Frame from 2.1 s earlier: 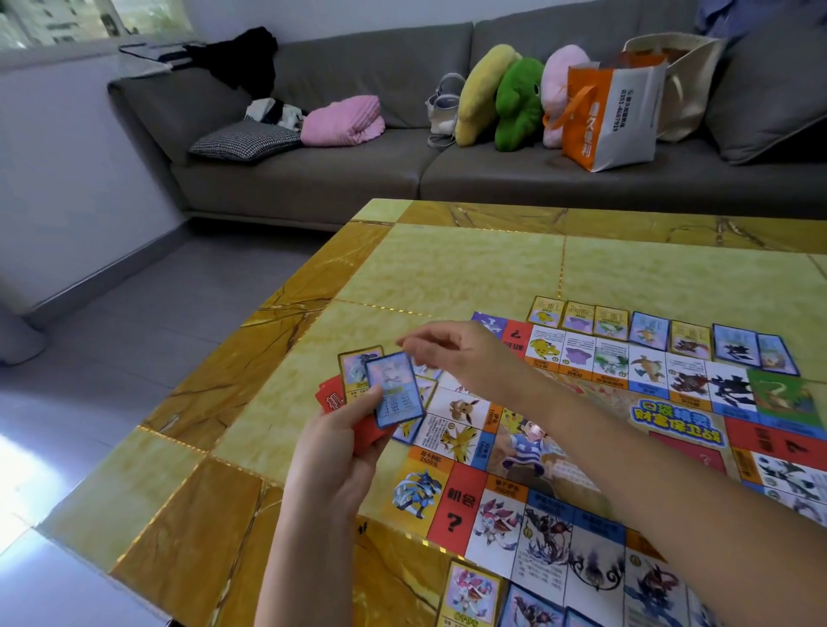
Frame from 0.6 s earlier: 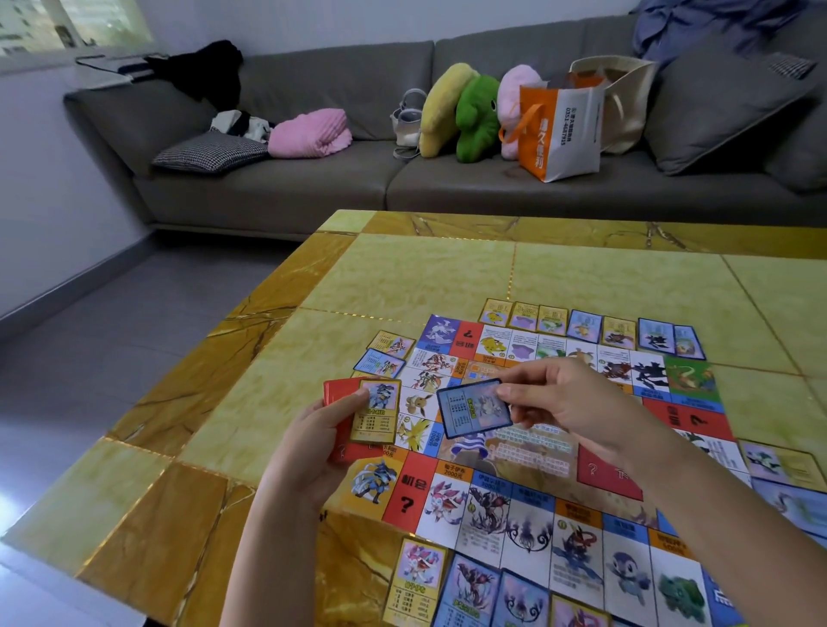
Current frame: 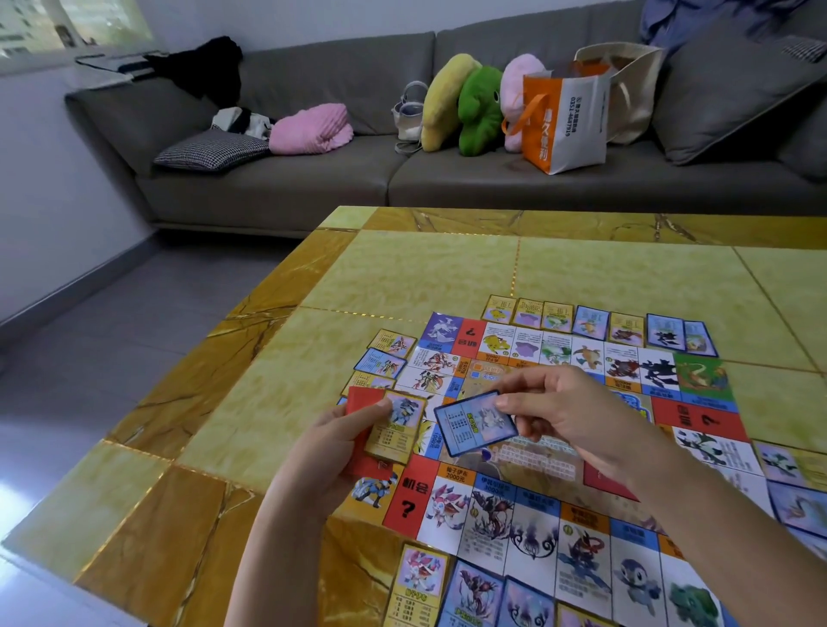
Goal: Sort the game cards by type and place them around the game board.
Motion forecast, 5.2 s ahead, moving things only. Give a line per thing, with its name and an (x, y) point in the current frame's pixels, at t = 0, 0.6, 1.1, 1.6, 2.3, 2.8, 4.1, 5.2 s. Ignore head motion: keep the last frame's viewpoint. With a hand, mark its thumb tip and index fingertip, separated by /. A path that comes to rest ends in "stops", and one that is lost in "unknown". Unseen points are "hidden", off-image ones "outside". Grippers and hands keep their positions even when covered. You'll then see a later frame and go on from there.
blue character card: (476, 423) (446, 409) (432, 414) (451, 444) (470, 422) (466, 285) (454, 304) (456, 305)
yellow character card: (395, 428) (410, 430) (397, 414) (418, 429) (429, 411) (378, 386) (387, 385) (524, 426)
stack of red chance cards: (363, 430) (380, 418) (372, 407) (393, 415) (394, 409) (345, 401) (354, 397) (473, 430)
left hand: (400, 405)/(402, 411) (418, 405)/(415, 405) (411, 393)/(409, 388) (436, 412)/(428, 401) (405, 396)/(420, 397) (368, 396)/(365, 388) (380, 396)/(376, 387) (480, 430)/(493, 421)
right hand: (494, 405)/(485, 400) (469, 410)/(472, 408) (463, 431)/(463, 432) (448, 433)/(454, 423) (467, 411)/(455, 396) (471, 283)/(477, 273) (455, 298)/(462, 293) (526, 414)/(522, 419)

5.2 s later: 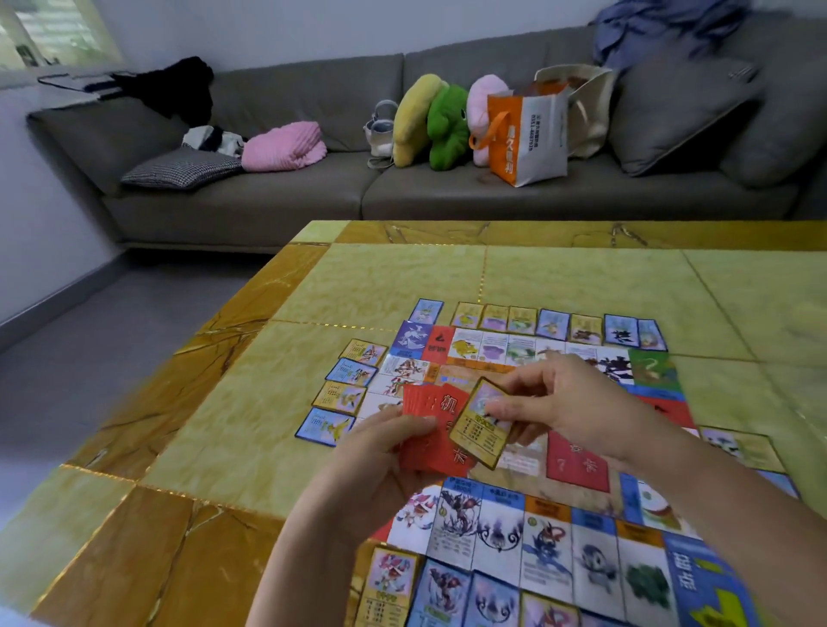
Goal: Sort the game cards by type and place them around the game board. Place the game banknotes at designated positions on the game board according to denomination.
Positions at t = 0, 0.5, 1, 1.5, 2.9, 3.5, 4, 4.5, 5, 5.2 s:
yellow character card: (483, 421) (585, 467) (642, 499) (413, 539) (312, 568) stops
stack of red chance cards: (437, 429) (384, 436) (297, 474) (231, 493) (247, 453) (313, 453) (599, 579) (696, 609) outside outside
left hand: (442, 428)/(457, 420) (400, 461)/(399, 411) (323, 495)/(319, 438) (239, 495)/(257, 465) (253, 448)/(250, 433) (319, 455)/(337, 432) (606, 569)/(617, 554) (671, 574)/(687, 574) outside/(749, 619) outside
right hand: (487, 411)/(485, 416) (608, 453)/(592, 444) (653, 488)/(642, 461) (436, 517)/(438, 505) (294, 570)/(307, 518) (359, 501)/(364, 502) (628, 557)/(639, 560) (746, 597)/(750, 597) (777, 618)/(817, 622) outside/(792, 564)

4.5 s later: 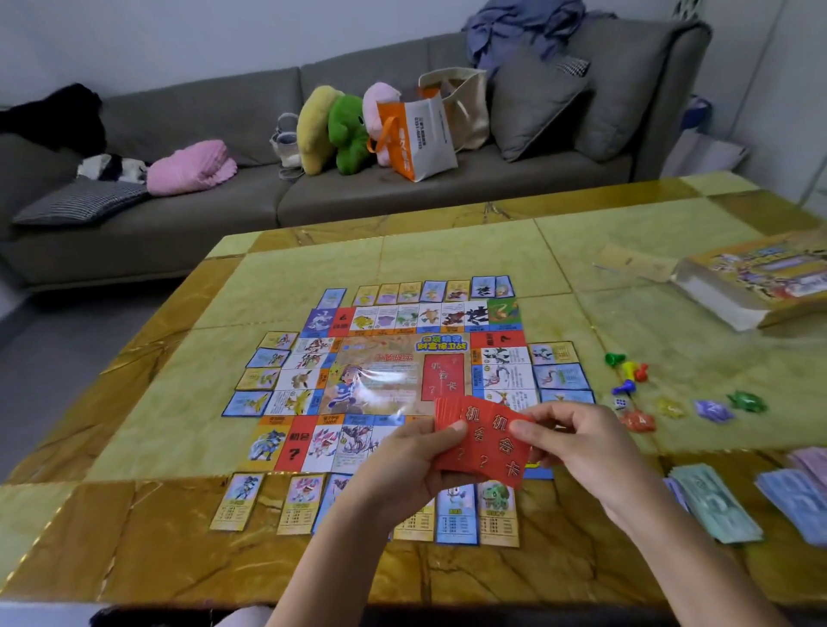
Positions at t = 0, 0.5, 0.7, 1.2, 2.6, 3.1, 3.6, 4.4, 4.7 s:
stack of red chance cards: (481, 440) (506, 452) (518, 452) (537, 481) (444, 368) (442, 377) stops
left hand: (467, 424)/(483, 425) (511, 454)/(519, 441) (523, 455)/(539, 447) (542, 501)/(563, 486) (387, 393)/(393, 377) (374, 411)/(392, 412) (375, 406)/(394, 409) (389, 403)/(398, 400) (531, 437)/(515, 449)
right hand: (508, 425)/(511, 425) (521, 431)/(532, 422) (527, 457)/(533, 400) (530, 517)/(499, 427) (439, 379)/(428, 346) (435, 394)/(424, 361) (435, 392)/(424, 360) (466, 346)/(477, 353) (609, 372)/(629, 371)

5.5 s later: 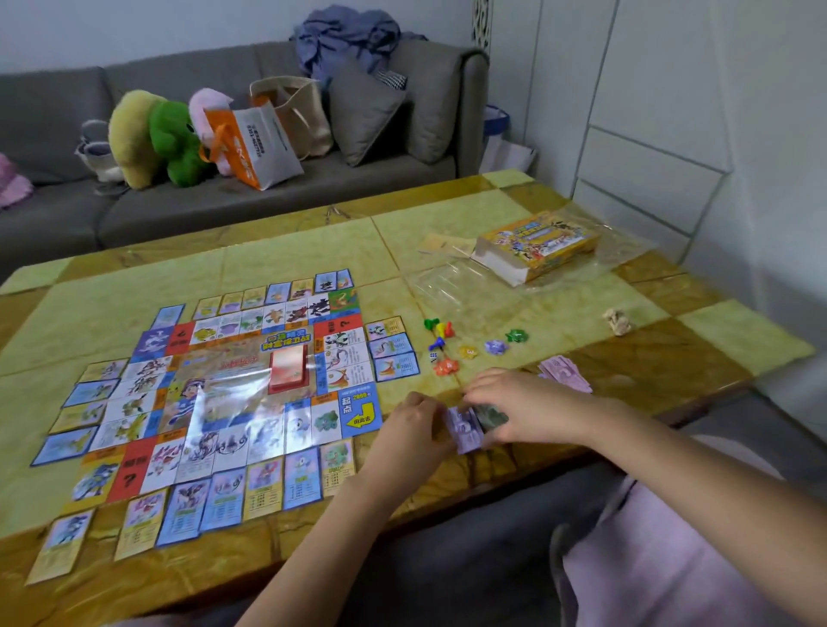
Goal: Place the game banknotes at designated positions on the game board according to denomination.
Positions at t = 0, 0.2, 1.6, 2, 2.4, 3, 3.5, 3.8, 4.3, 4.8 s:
stack of purple banknotes: (464, 428) (463, 428) (394, 427) (384, 428) (336, 409) (141, 487) (127, 524) (158, 518) (161, 511) (244, 443)
purple banknote: hidden hidden hidden hidden (380, 425) (242, 527) (231, 550) (227, 548) (212, 560) (207, 542)
left hand: (456, 425)/(447, 402) (453, 427)/(440, 400) (401, 420)/(417, 419) (407, 438)/(405, 435) (334, 405)/(355, 400) (150, 480)/(165, 468) (136, 516)/(150, 500) (164, 513)/(184, 495) (166, 504)/(183, 487) (266, 438)/(272, 434)
right hand: (475, 446)/(460, 408) (469, 445)/(461, 415) (422, 411)/(418, 391) (393, 418)/(405, 412) (379, 406)/(376, 394) (255, 510)/(256, 508) (241, 527)/(241, 523) (236, 533)/(245, 525) (219, 535)/(231, 526) (260, 443)/(278, 448)

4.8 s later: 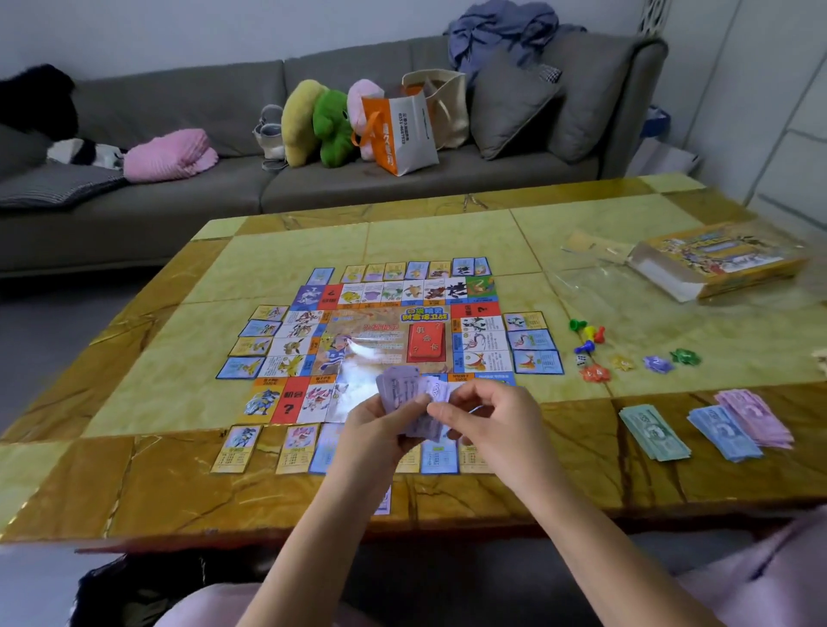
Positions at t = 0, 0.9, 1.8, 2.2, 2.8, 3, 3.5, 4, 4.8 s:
stack of purple banknotes: (407, 398) (498, 343) (535, 327) (519, 327) (505, 322) (471, 302) (394, 286) (352, 310) (352, 303)
purple banknote: hidden hidden (565, 326) (582, 340) (574, 341) stops
purple banknote: hidden hidden hidden hidden hidden (501, 288) (416, 259) (413, 245) (408, 253)
cluster of colorful game pieces: (588, 348) (633, 359) hidden hidden (647, 339) (647, 339) (647, 339) hidden hidden
left hand: (426, 399)/(432, 397) (508, 343)/(510, 341) (548, 329)/(552, 325) (527, 331)/(529, 329) (514, 323)/(514, 316) (491, 298)/(490, 295) (406, 278)/(407, 270) (344, 303)/(359, 299) (353, 301)/(358, 293)
right hand: (427, 402)/(442, 410) (587, 302)/(581, 301) (566, 323)/(570, 323) (580, 335)/(591, 347) (549, 299)/(565, 311) (495, 305)/(501, 307) (424, 257)/(427, 261) (412, 241)/(417, 239) (407, 225)/(432, 224)

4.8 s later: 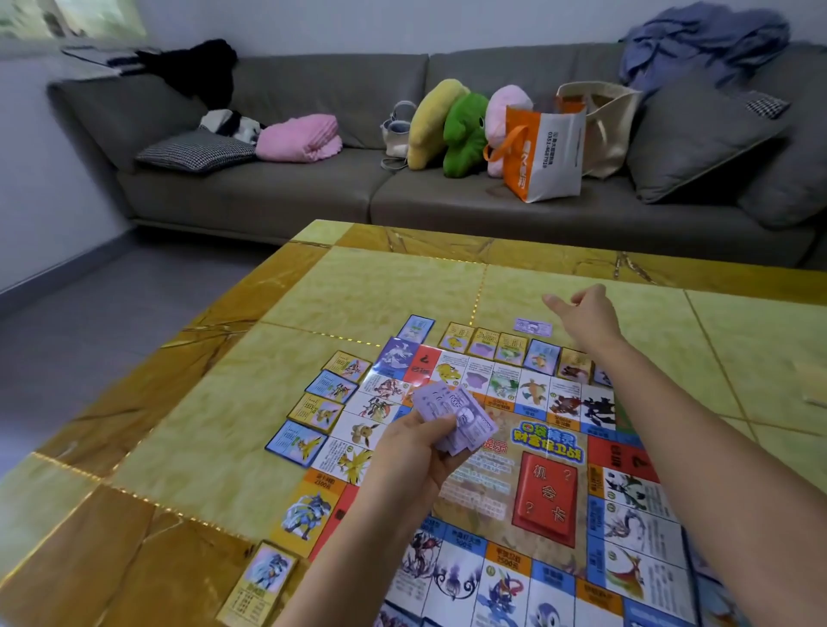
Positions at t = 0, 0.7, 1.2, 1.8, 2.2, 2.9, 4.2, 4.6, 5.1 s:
stack of purple banknotes: (454, 416) (369, 392) (186, 421) (196, 417) (208, 416) (270, 415) outside outside outside
purple banknote: hidden (426, 373) (314, 347) (275, 380) (285, 383) hidden (315, 454) stops
left hand: (456, 416)/(464, 401) (392, 393)/(397, 383) (209, 414)/(209, 404) (215, 410)/(214, 402) (222, 408)/(218, 400) (267, 412)/(287, 405) outside outside outside
right hand: (544, 295)/(577, 298) (412, 386)/(404, 396) (319, 356)/(319, 349) (278, 370)/(272, 368) (282, 381)/(281, 360) (292, 354)/(295, 353) outside outside outside

